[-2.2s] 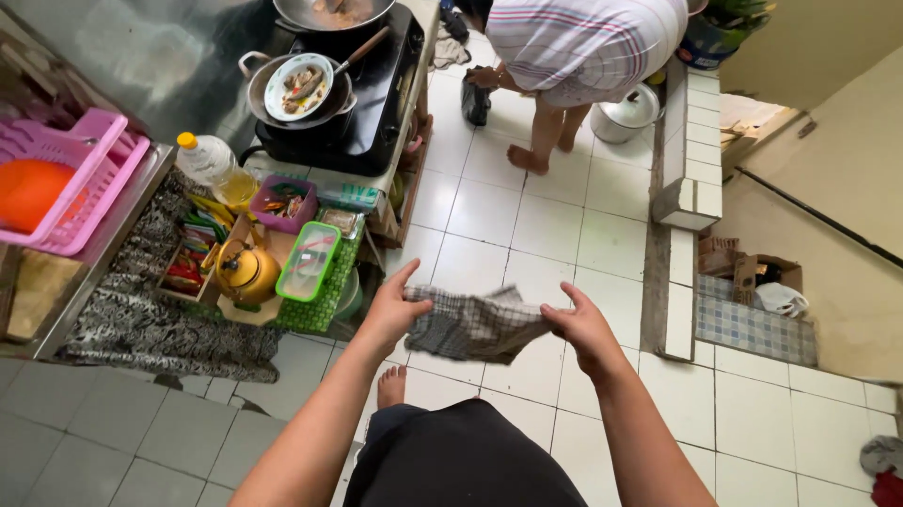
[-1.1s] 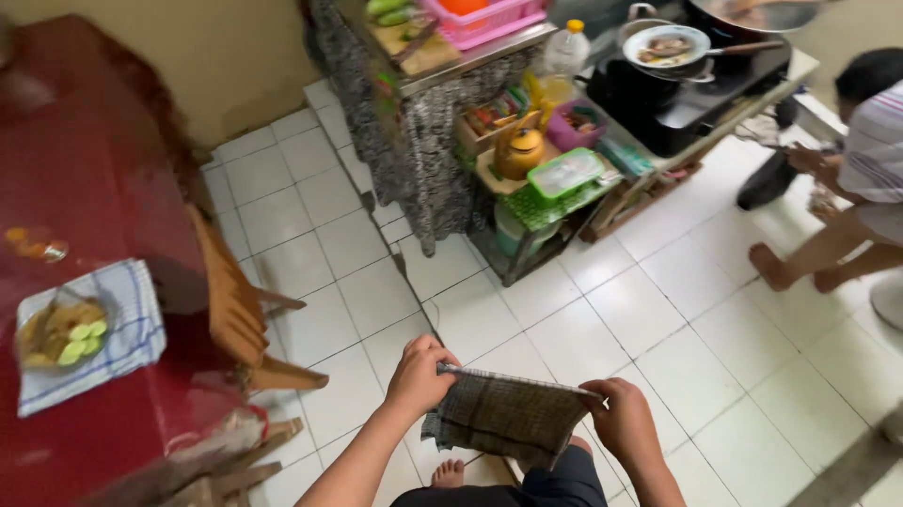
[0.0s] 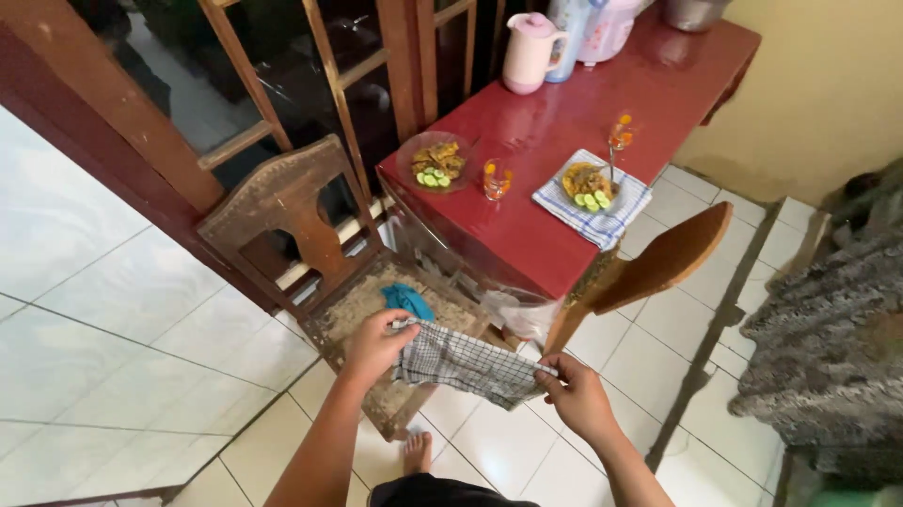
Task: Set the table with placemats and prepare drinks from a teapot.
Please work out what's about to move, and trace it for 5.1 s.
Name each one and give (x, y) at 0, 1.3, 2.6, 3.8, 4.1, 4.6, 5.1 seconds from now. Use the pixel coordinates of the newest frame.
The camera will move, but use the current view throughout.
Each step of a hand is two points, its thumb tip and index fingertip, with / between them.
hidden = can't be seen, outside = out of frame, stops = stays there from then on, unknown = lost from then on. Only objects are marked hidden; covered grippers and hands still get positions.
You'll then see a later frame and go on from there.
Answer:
grey checkered cloth placemat: (468, 365) (464, 270) (454, 271) (446, 266) (437, 255) (446, 232) (446, 226)
left hand: (418, 328)/(412, 319) (422, 216)/(416, 220) (434, 214)/(432, 219) (420, 211)/(417, 217) (407, 201)/(398, 211) (425, 161)/(416, 165) (437, 148)/(424, 147)
right hand: (541, 373)/(541, 370) (507, 240)/(511, 234) (494, 223)/(498, 218) (459, 208)/(473, 196) (463, 228)/(462, 223) (479, 189)/(483, 192) (493, 172)/(493, 170)

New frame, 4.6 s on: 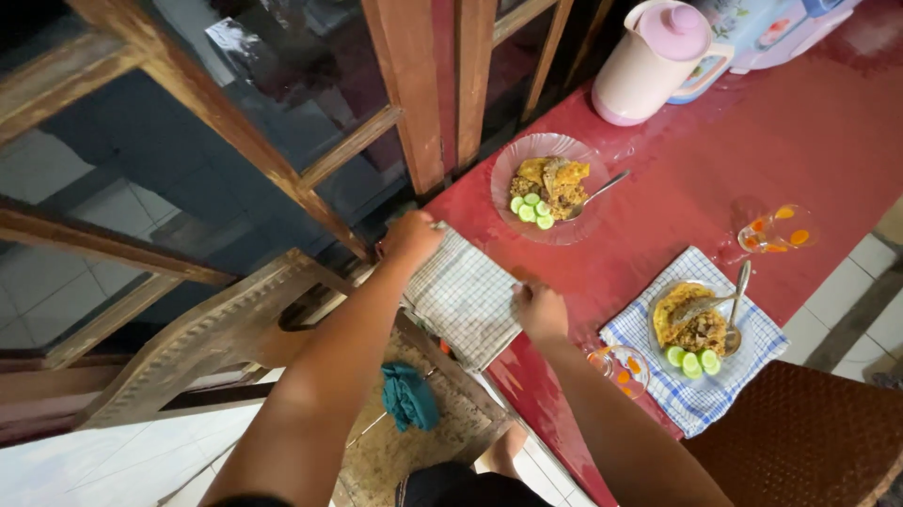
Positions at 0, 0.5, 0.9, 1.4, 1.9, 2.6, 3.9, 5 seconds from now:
grey checkered cloth placemat: (463, 297) (467, 284) (459, 287) (471, 271) stops
clear glass plate of noodles, egg and cucumber: (549, 189) (549, 189) (549, 189) (538, 199) (484, 256) stops
drinking glass with orange print: (621, 370) (621, 370) (621, 370) (621, 370) (621, 370) (621, 370) (585, 358) (531, 326)
left hand: (443, 229)/(431, 229) (465, 203)/(447, 195) (497, 292)/(481, 255) (474, 280)/(455, 245) (426, 253)/(432, 248) (418, 277)/(421, 269) (564, 366)/(541, 332) (595, 432)/(573, 413)
right hand: (514, 288)/(519, 289) (540, 263)/(540, 255) (563, 246)/(577, 244) (550, 254)/(572, 242) (510, 312)/(525, 295) (516, 344)/(521, 333) (552, 370)/(585, 316) (797, 278)/(830, 269)

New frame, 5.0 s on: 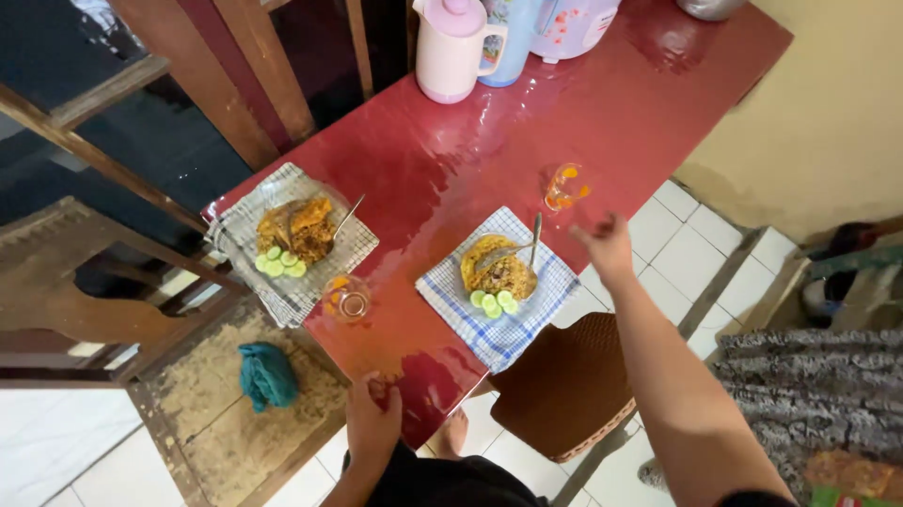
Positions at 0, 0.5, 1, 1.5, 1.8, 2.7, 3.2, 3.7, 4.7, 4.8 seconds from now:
drinking glass with orange print: (567, 187) (572, 183) (570, 212) (556, 218) stops
brown woven plastic chair: (564, 387) (564, 387) (564, 387) (584, 389) (592, 374) (580, 362) stops
left hand: (393, 390)/(374, 375) (399, 407)/(389, 389) (415, 382)/(409, 367) (419, 385)/(418, 379) (426, 396)/(428, 393) (362, 420)/(367, 413) (427, 493)/(429, 481) outside outside outside
right hand: (571, 230)/(601, 220) (548, 197)/(584, 175) (551, 227)/(580, 206) (625, 348)/(671, 348) (598, 393)/(622, 387) (582, 409)/(588, 406) outside outside outside outside

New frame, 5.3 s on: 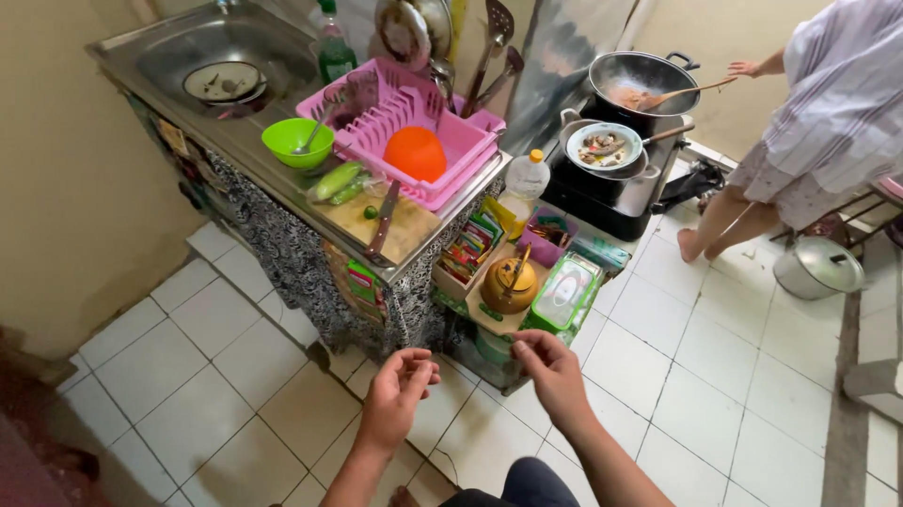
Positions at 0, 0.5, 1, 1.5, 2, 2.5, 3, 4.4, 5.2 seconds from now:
yellow metal teapot: (509, 284) (509, 284) (507, 262) (515, 253) (502, 255) (405, 386) outside outside outside
left hand: (428, 367)/(431, 357) (469, 313)/(471, 310) (490, 274)/(490, 274) (505, 253)/(505, 252) (513, 262)/(506, 250) (423, 391)/(411, 393) outside outside outside
right hand: (523, 347)/(518, 338) (533, 269)/(531, 274) (507, 257)/(504, 262) (525, 252)/(519, 258) (512, 264)/(509, 274) (412, 383)/(423, 389) outside outside outside

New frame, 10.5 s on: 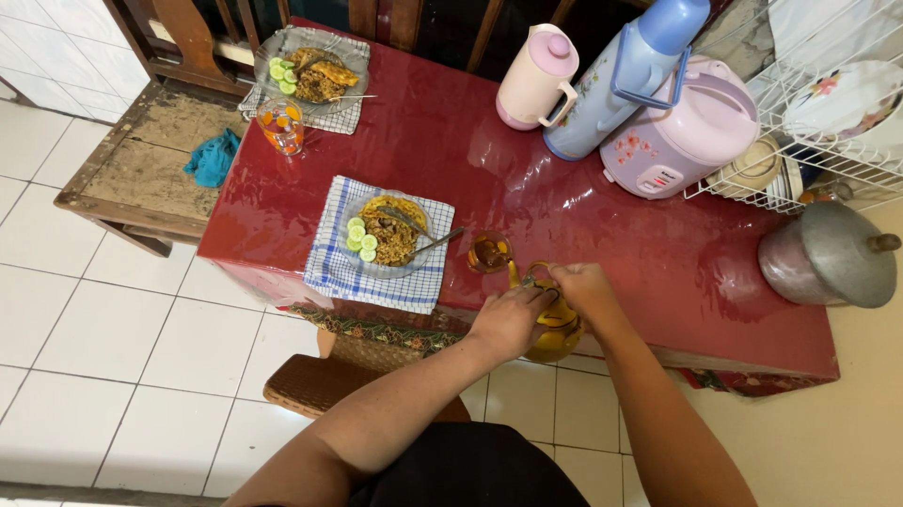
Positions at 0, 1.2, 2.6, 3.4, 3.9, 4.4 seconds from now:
yellow metal teapot: (547, 321) (548, 323) (540, 317) (511, 331) (339, 329) (126, 301)
left hand: (543, 330)/(550, 293) (542, 332)/(549, 295) (535, 339)/(551, 304) (504, 363)/(524, 325) (303, 372)/(326, 328) (90, 353)/(101, 296)
right hand: (552, 265)/(553, 286) (552, 268)/(556, 288) (563, 284)/(560, 300) (533, 300)/(534, 323) (389, 287)/(391, 311) (191, 259)/(190, 285)

